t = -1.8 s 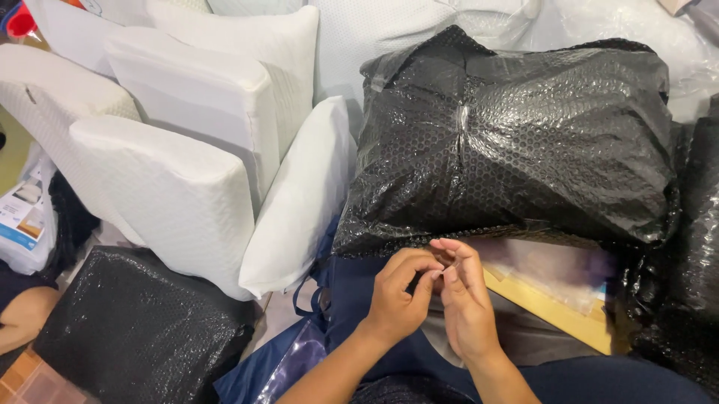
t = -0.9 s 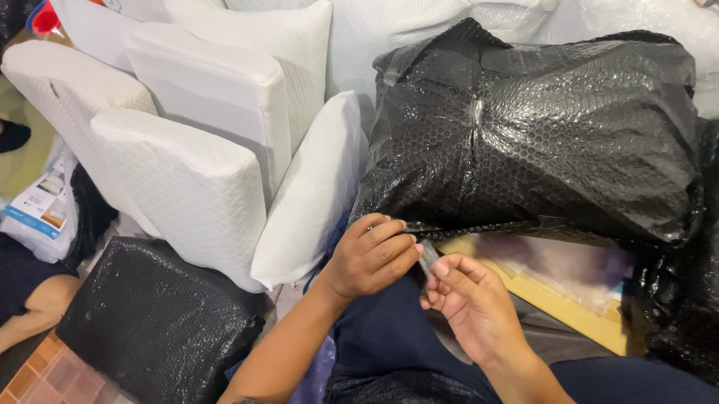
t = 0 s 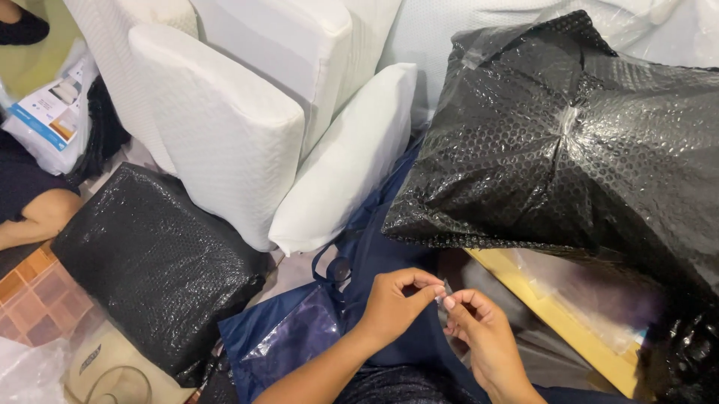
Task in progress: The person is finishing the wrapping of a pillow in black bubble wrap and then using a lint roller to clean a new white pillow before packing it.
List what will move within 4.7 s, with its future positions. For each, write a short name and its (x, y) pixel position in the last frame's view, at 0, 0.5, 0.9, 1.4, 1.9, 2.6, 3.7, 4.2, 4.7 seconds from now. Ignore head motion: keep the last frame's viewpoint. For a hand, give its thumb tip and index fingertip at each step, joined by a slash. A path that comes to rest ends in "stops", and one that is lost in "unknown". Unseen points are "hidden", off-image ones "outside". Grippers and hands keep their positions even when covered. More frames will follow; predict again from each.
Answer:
pillow wrapped in black bubble wrap: (584, 157) (594, 145) (601, 144) (602, 144) (602, 141) (599, 142) (607, 141) stops
piece of clear tape: (444, 292) (455, 237) (457, 216) (434, 227) (455, 184) (420, 206) (464, 161) (455, 153) (420, 111)
left hand: (437, 291)/(440, 286) (391, 222)/(405, 208) (402, 199)/(405, 195) (413, 193)/(408, 191) (413, 210)/(402, 179) (409, 181)/(407, 192) (409, 157)/(412, 163) (417, 153)/(417, 159) (425, 152)/(424, 153)
right hand: (449, 302)/(445, 305) (456, 237)/(463, 231) (469, 218)/(470, 208) (448, 222)/(446, 215) (457, 198)/(469, 182) (421, 211)/(428, 194) (464, 188)/(481, 153) (456, 190)/(471, 145) (440, 134)/(429, 101)

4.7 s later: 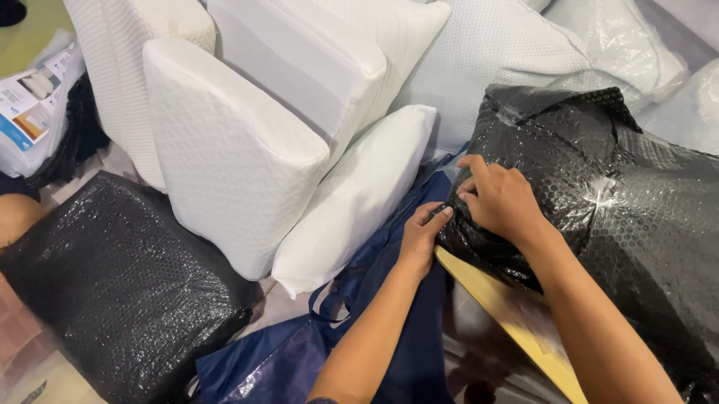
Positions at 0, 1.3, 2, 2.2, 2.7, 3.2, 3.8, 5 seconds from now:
pillow wrapped in black bubble wrap: (616, 224) (596, 220) (598, 217) (599, 217) (594, 214) (596, 215) (596, 216) (626, 228)
piece of clear tape: (453, 171) (448, 165) (446, 170) (447, 167) (442, 188) (448, 201) (449, 205) hidden
left hand: (452, 212)/(449, 210) (459, 234)/(456, 211) (462, 231)/(459, 210) (461, 231)/(458, 209) (460, 231)/(458, 209) (461, 230)/(457, 212) (461, 231)/(456, 213) (468, 235)/(459, 204)
right hand: (469, 196)/(464, 163) (461, 186)/(461, 173) (462, 191)/(461, 181) (465, 185)/(462, 169) (456, 187)/(460, 189) (463, 195)/(469, 201) (468, 195)/(472, 204) (458, 223)/(466, 205)

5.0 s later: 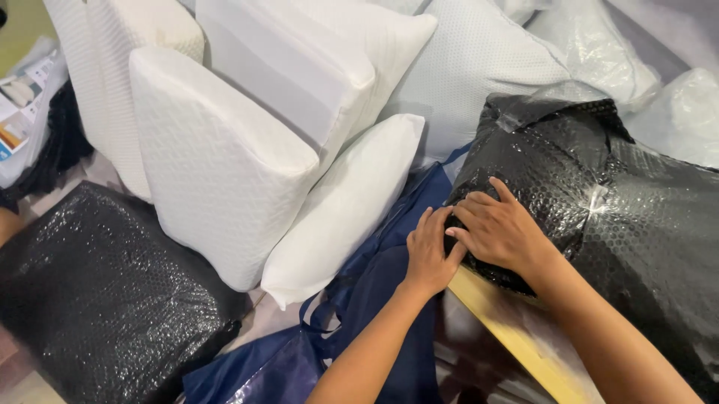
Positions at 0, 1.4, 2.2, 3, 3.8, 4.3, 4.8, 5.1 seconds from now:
pillow wrapped in black bubble wrap: (612, 230) (692, 277) (677, 293) (659, 334) (543, 376) (552, 395) (346, 303) (125, 387)
left hand: (463, 240)/(453, 210) (447, 204)/(456, 198) (560, 189)/(517, 172) (437, 200)/(442, 171) (335, 287)/(329, 274) (431, 388)/(401, 327) outside/(163, 354) outside
right hand: (452, 228)/(460, 210) outside outside outside (636, 353)/(628, 337) unknown

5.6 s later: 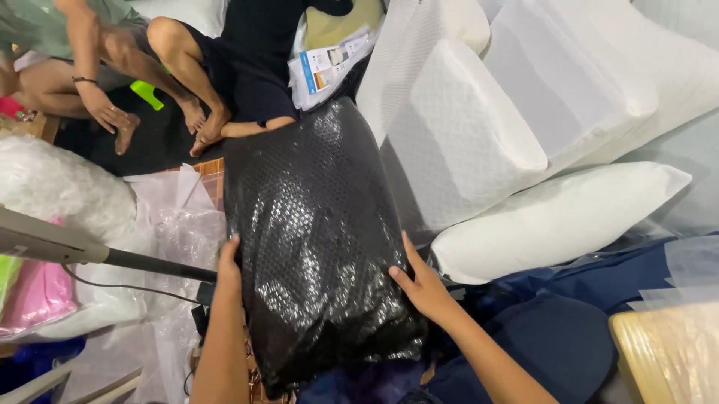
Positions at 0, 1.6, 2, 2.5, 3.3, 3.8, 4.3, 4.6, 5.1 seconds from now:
pillow wrapped in black bubble wrap: (320, 247) (395, 231) (395, 231) (395, 231) (395, 231) (395, 231) hidden hidden hidden
white quilted contour pillow: (461, 140) (461, 140) (461, 140) (465, 156) (587, 198) outside outside outside outside
left hand: (229, 239)/(242, 232) (488, 274)/(488, 238) (492, 250)/(476, 207) (463, 248)/(449, 224) (458, 267)/(443, 230) (600, 263)/(589, 231) (650, 293)/(646, 265) (689, 309)/(702, 275) (694, 335)/(659, 319)
right hand: (393, 269)/(403, 236) outside (588, 222)/(619, 199) (511, 206)/(534, 194) outside outside outside outside outside

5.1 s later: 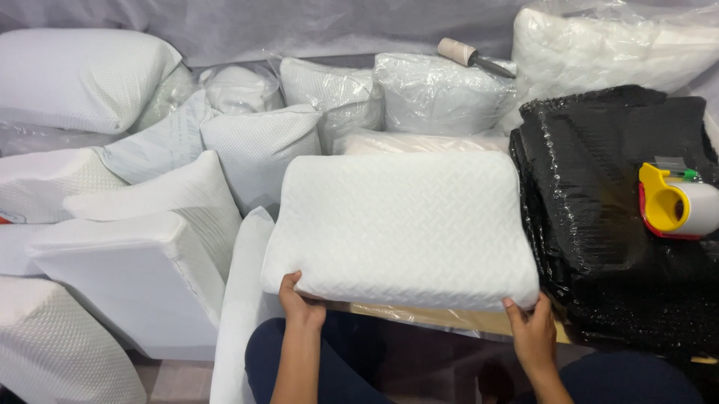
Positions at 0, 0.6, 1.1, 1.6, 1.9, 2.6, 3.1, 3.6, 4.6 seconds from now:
lint roller: (472, 56) (472, 56) (472, 56) (469, 59) (468, 61) (393, 253) (455, 238) (303, 232) (391, 169)
left hand: (295, 276)/(301, 273) (293, 252)/(278, 246) (300, 239)/(279, 232) (291, 246)/(274, 242) (290, 241)/(276, 238) (264, 229)/(274, 232) (251, 235)/(273, 233) (250, 230)/(272, 228) (260, 231)/(278, 234)
right hand: (509, 303)/(533, 292) (522, 292)/(542, 270) (507, 133)/(513, 108) (492, 79)/(494, 76) (488, 77)/(488, 74) (403, 287)/(410, 276) (452, 268)/(467, 255) (315, 261)/(313, 239) (392, 187)/(395, 181)

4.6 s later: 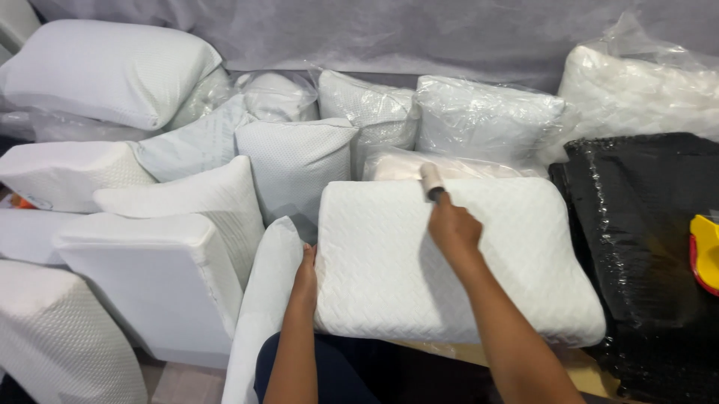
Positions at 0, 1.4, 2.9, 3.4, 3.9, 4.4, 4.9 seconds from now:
white quilted contour pillow: (452, 260) (453, 255) (454, 246) (456, 246) (455, 248) (464, 251) (472, 226)
lint roller: (435, 191) (327, 235) (562, 305) (537, 309) (454, 324) (629, 298) (591, 221)
left hand: (300, 245)/(313, 248) (297, 255)/(314, 254) (324, 256)/(323, 262) (325, 253)/(322, 254) (307, 250)/(313, 252) (302, 239)/(317, 238) (351, 271)/(301, 221)
right hand: (439, 211)/(440, 204) (345, 256)/(346, 245) (559, 345)/(577, 331) (523, 344)/(539, 332) (465, 360)/(475, 341) (594, 320)/(614, 314) (569, 252)/(582, 242)

